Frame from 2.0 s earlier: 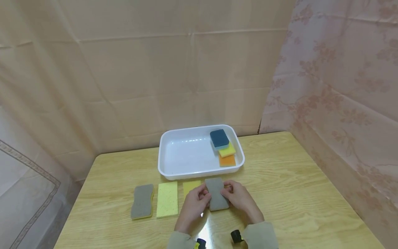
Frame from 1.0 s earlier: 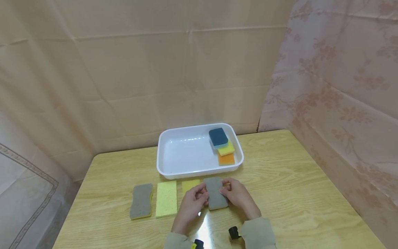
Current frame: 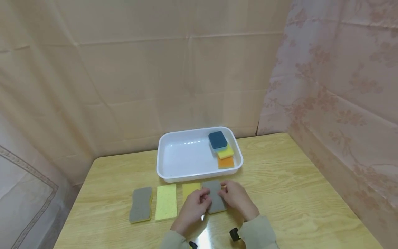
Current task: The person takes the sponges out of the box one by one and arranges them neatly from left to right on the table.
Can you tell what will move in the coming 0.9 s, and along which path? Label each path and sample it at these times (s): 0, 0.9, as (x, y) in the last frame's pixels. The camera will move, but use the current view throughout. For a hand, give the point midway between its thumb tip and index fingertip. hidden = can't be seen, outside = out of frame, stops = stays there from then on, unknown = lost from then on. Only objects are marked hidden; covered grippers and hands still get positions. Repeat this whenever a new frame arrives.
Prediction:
left hand: (212, 195) (215, 181)
right hand: (220, 188) (227, 145)

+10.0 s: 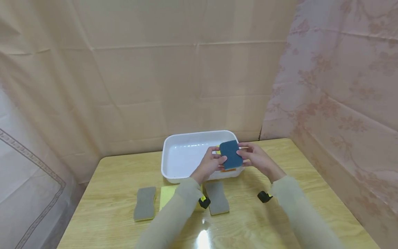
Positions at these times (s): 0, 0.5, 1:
dark blue sponge: (231, 154) (236, 160) (238, 164)
left hand: (224, 152) (229, 158) (231, 162)
right hand: (238, 148) (243, 152) (245, 157)

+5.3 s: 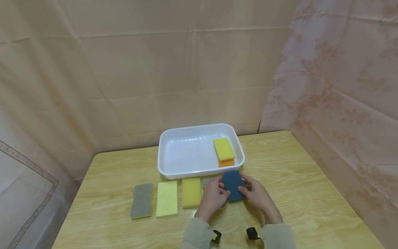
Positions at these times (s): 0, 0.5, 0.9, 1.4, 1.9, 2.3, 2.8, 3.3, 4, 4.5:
left hand: (227, 184) (227, 184) (226, 185) (226, 184) (226, 185) (226, 185) (227, 184) (228, 183) (228, 177) (224, 164)
right hand: (241, 181) (240, 182) (240, 182) (240, 182) (240, 182) (240, 182) (242, 181) (243, 179) (242, 165) (239, 153)

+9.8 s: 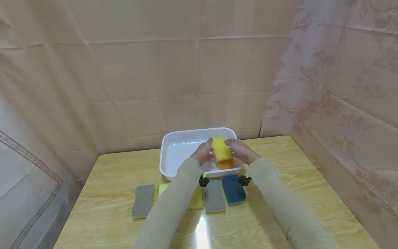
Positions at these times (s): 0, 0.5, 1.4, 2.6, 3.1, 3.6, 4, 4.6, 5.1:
bright yellow sponge: (221, 149) (219, 146) (222, 143) (230, 149) (232, 152) (236, 155) (242, 158) (251, 162) (258, 170)
left hand: (212, 141) (214, 143) (217, 142) (226, 148) (228, 150) (232, 154) (238, 156) (246, 161) (253, 169)
right hand: (227, 141) (226, 140) (228, 138) (236, 144) (239, 147) (242, 150) (249, 152) (256, 157) (264, 164)

